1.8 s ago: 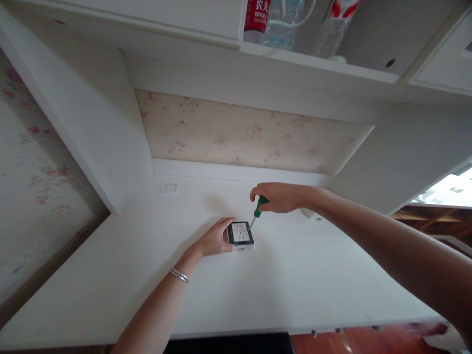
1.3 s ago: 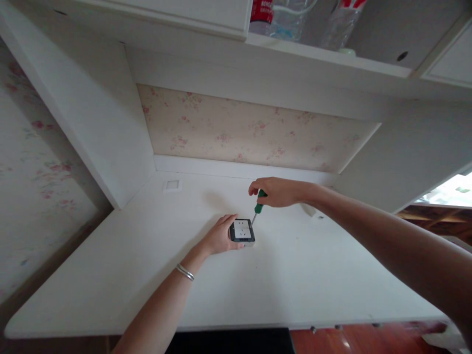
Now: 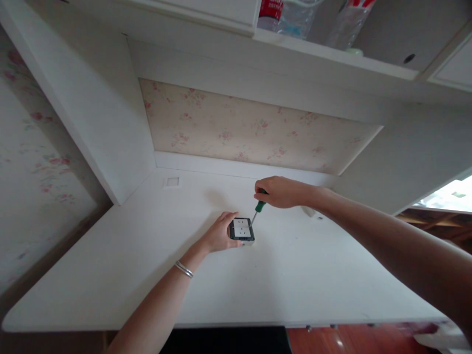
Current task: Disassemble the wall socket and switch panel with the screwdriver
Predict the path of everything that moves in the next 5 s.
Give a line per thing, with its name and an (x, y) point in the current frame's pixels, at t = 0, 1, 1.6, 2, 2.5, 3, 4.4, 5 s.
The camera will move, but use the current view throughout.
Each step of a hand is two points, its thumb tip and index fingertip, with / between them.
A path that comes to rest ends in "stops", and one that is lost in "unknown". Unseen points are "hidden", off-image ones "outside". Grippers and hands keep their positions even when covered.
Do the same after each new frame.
green-handled screwdriver: (259, 207) (259, 209) (260, 209) (259, 208) (260, 210) (262, 210) (257, 208) (249, 202)

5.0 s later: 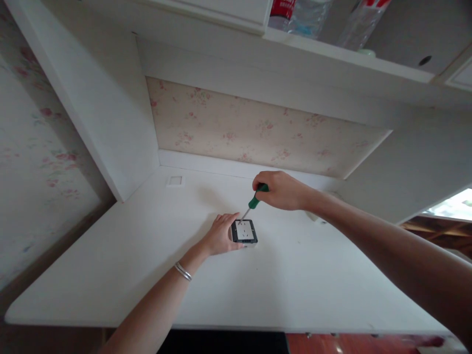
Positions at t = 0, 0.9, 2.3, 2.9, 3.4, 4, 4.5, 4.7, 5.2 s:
green-handled screwdriver: (252, 204) (246, 212) (244, 212) (243, 212) stops
right hand: (260, 194)/(256, 193) (245, 200)/(248, 202) (245, 202)/(244, 203) (243, 206)/(240, 202) (241, 201)/(238, 202) (245, 210)/(239, 208) (239, 205)/(240, 200) (245, 207)/(236, 204) (241, 211)/(233, 204)

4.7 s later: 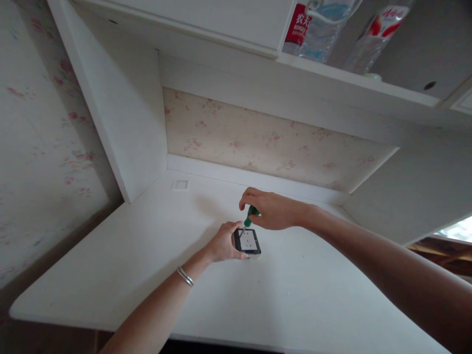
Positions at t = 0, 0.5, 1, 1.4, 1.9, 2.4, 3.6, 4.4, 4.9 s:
right hand: (251, 216)/(242, 212) (247, 219)/(239, 212) (243, 211)/(244, 206) (242, 216)/(241, 211) (244, 205)/(243, 206) (250, 213)/(240, 206) (250, 217)/(241, 212) (245, 212)/(243, 211) (242, 213)/(235, 210)

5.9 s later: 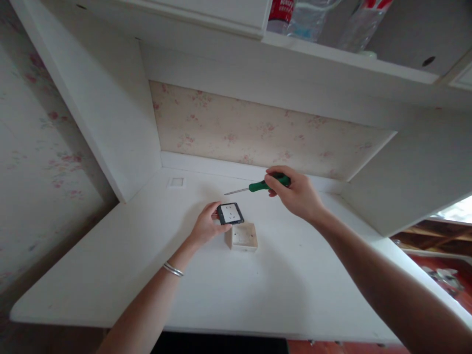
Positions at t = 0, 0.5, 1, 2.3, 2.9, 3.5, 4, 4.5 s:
green-handled screwdriver: (254, 187) (283, 224) (276, 229) stops
white socket panel with dark frame: (231, 213) (209, 211) (205, 212) (247, 218) (246, 220) stops
left hand: (230, 225)/(224, 204) (208, 221)/(204, 201) (206, 222)/(197, 203) (240, 223)/(236, 209) (238, 223)/(236, 213) (239, 224)/(236, 221) (239, 225)/(237, 221) (239, 227)/(239, 225)
right hand: (268, 180)/(266, 177) (298, 230)/(296, 225) (280, 240)/(279, 234) (259, 218)/(252, 217) stops

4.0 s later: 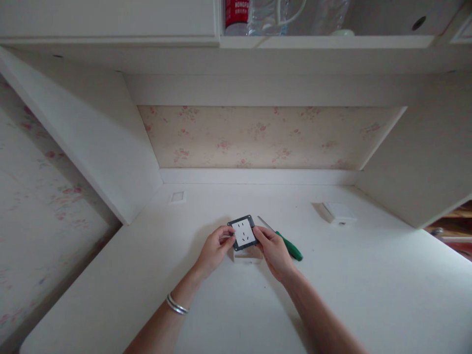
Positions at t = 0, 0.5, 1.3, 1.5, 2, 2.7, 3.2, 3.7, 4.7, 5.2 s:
white socket panel with dark frame: (243, 232) (243, 233) (240, 235) (233, 234) stops
left hand: (236, 237)/(236, 232) (237, 238)/(238, 236) (238, 243)/(241, 237) (240, 243)/(246, 236) (239, 241)/(244, 235) (232, 237)/(237, 235) stops
right hand: (256, 229)/(249, 227) (257, 228)/(250, 227) (252, 230)/(247, 230) (246, 234)/(241, 235) (245, 236)/(238, 234) (238, 247)/(234, 233) (239, 246)/(235, 235) stops

